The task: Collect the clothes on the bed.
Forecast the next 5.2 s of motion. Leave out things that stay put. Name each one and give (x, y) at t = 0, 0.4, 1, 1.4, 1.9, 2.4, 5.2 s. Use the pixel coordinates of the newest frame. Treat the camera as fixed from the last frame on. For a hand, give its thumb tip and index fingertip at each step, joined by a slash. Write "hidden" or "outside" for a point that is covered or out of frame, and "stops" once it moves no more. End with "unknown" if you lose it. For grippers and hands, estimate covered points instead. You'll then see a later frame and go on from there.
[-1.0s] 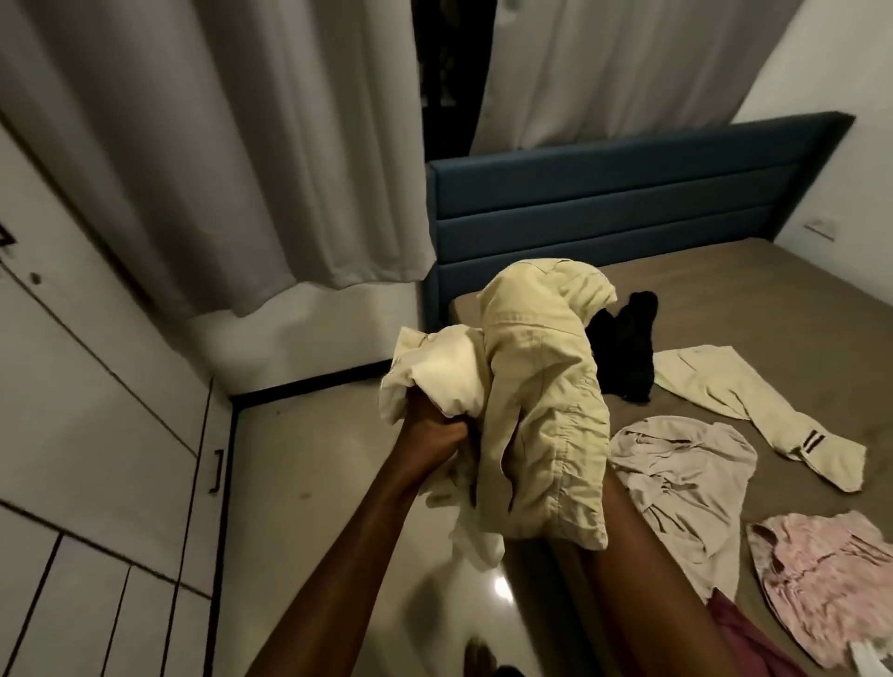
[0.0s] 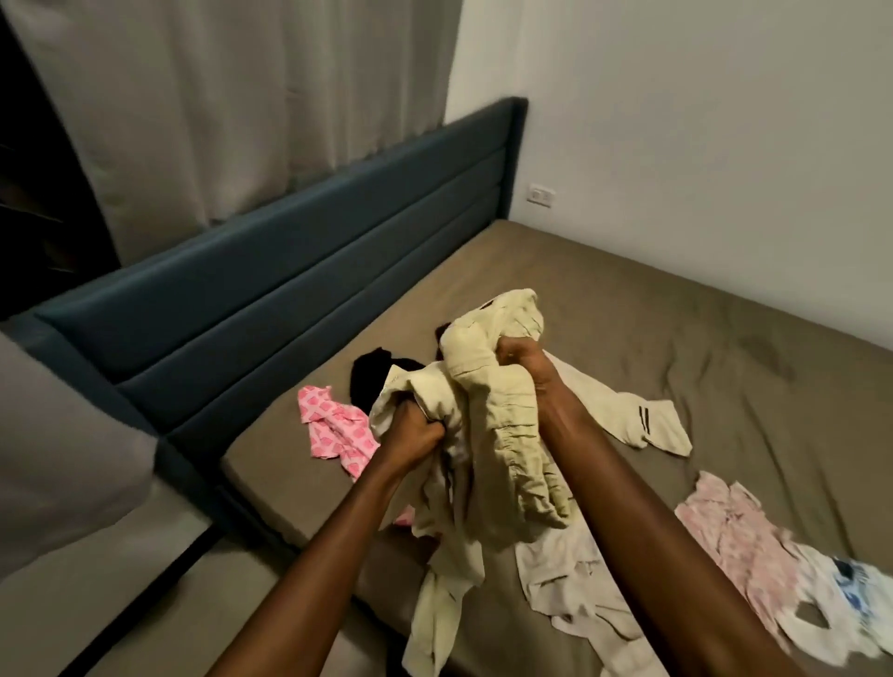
cream long-sleeved shirt: (430, 454) (428, 490) (426, 481) (426, 481) hidden hidden (421, 520)
khaki drawstring pants: (502, 412) (486, 447) (477, 476) stops
maroon printed tank top: outside outside outside outside outside outside (421, 428)
left hand: (438, 428)/(437, 392) (463, 446)/(453, 445) (544, 490)/(544, 486) (672, 582)/(675, 575) outside outside (415, 513)/(385, 534)
right hand: (485, 363)/(476, 359) (481, 413)/(493, 402) (560, 498)/(577, 487) (722, 629)/(734, 629) outside outside (449, 571)/(479, 584)

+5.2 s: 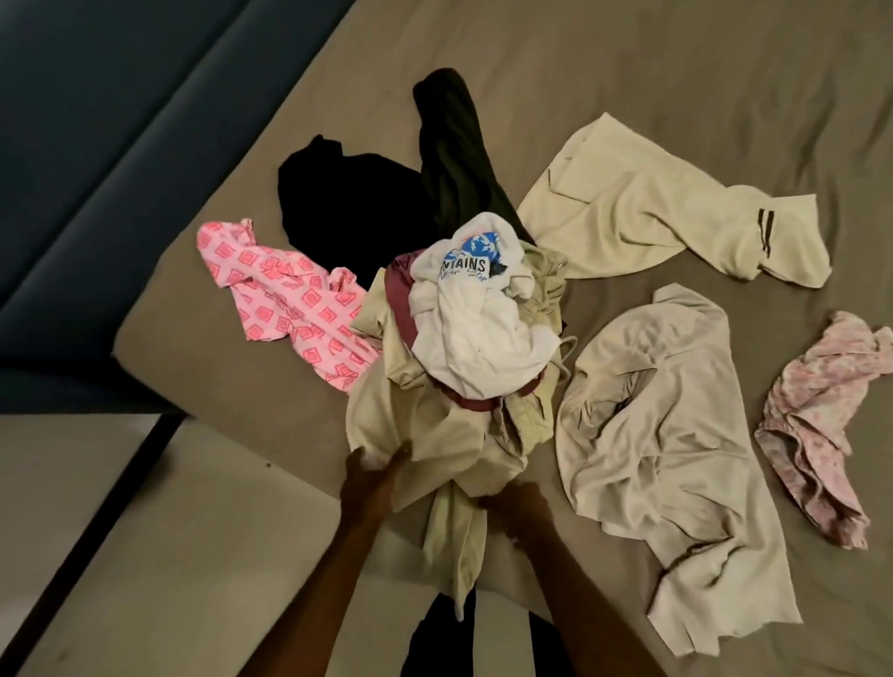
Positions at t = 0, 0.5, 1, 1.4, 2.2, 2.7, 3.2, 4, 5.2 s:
cream long-sleeved shirt: (419, 440) (437, 412) (456, 384) (469, 399) stops
maroon printed tank top: (402, 293) (433, 320) (460, 344) (390, 269) stops
white shirt with blue print: (474, 310) (472, 292) (469, 276) (442, 247) stops
light grey garment: (670, 454) (670, 454) (670, 454) (670, 448) (657, 410) (620, 368) (453, 303) (435, 375) (435, 375)
pale pink floral garment: (826, 419) (826, 419) (826, 419) (826, 419) (801, 394) (688, 358) (525, 309) (528, 395) (528, 395)
cream garment with dark stripes: (663, 209) (663, 209) (663, 209) (663, 209) (663, 209) (663, 209) (663, 209) (658, 214) (519, 294)

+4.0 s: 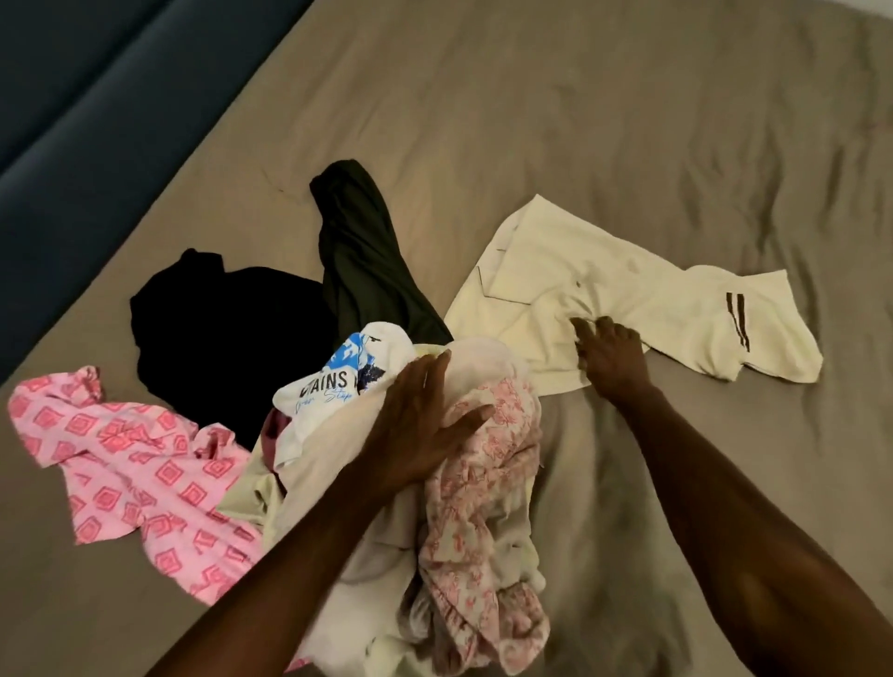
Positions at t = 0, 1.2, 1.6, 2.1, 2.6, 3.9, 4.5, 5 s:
cream garment with dark stripes: (614, 300) (447, 456) (394, 602) stops
bright pink diamond-patterned garment: (139, 482) (139, 482) (182, 483) (173, 499) (175, 462) (107, 654) (256, 559) (226, 560)
plain black garment: (230, 342) (230, 342) (230, 342) (230, 342) (227, 335) hidden (396, 514) (501, 493)
left hand: (488, 409)/(446, 347) (305, 492)/(318, 478) (156, 556)/(136, 545) (123, 509)/(138, 524) (23, 446)/(44, 435) outside (242, 465)/(227, 466) (272, 382)/(261, 373)
right hand: (587, 353)/(584, 323) (391, 540)/(385, 469) (135, 539)/(147, 501) (151, 539)/(141, 540) (243, 392)/(264, 365) unknown

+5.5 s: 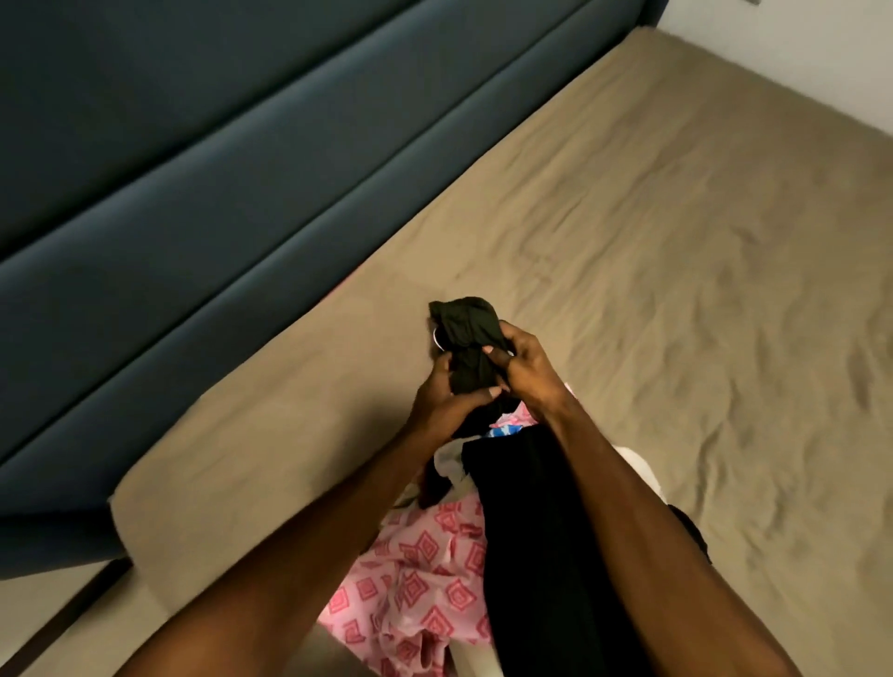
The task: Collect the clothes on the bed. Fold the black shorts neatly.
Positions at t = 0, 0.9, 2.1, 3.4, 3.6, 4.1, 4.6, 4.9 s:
black shorts with white piping: (472, 346) (599, 623) (613, 632) hidden hidden hidden outside outside
left hand: (501, 391)/(466, 353) outside (480, 656)/(472, 650) unknown
right hand: (491, 348)/(477, 330) outside outside unknown

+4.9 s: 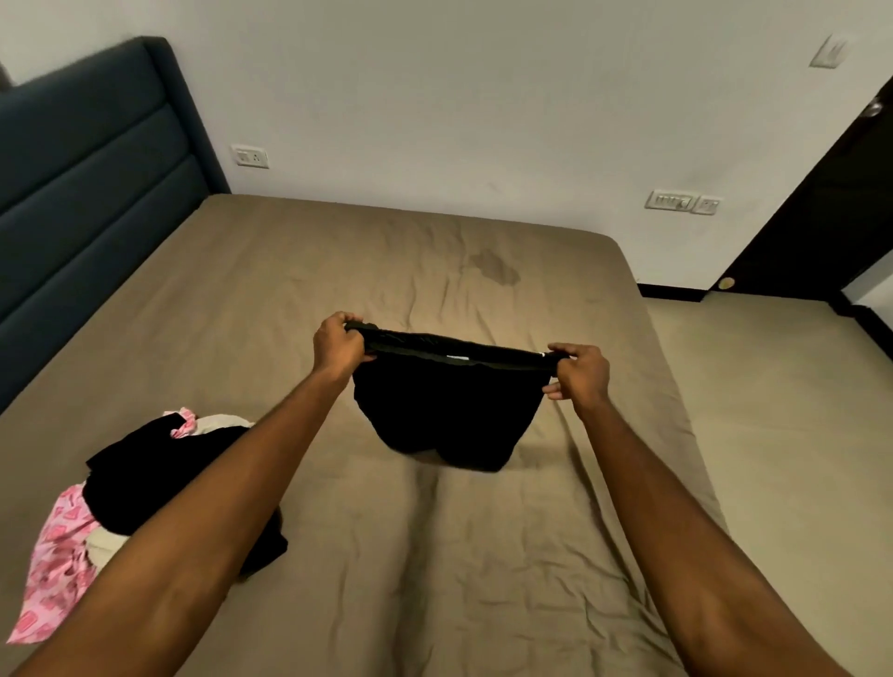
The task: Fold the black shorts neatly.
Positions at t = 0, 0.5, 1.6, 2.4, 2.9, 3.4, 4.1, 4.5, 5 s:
black shorts with white piping: (449, 395) (439, 447) (422, 562) (425, 548) (435, 527) (441, 521) (435, 521) stops
left hand: (350, 343)/(363, 326) (343, 480)/(350, 461) (336, 654)/(327, 638) (481, 474)/(479, 466) (527, 446)/(523, 443) (523, 430)/(520, 428) (451, 446)/(451, 443) (444, 435)/(440, 430) (364, 423)/(365, 421)
right hand: (565, 372)/(550, 354) (554, 515)/(540, 482) outside/(510, 674) (511, 496)/(515, 500) (529, 492)/(529, 492) (539, 495)/(540, 495) (488, 465)/(492, 456) (491, 465)/(496, 453) (469, 459)/(473, 449)

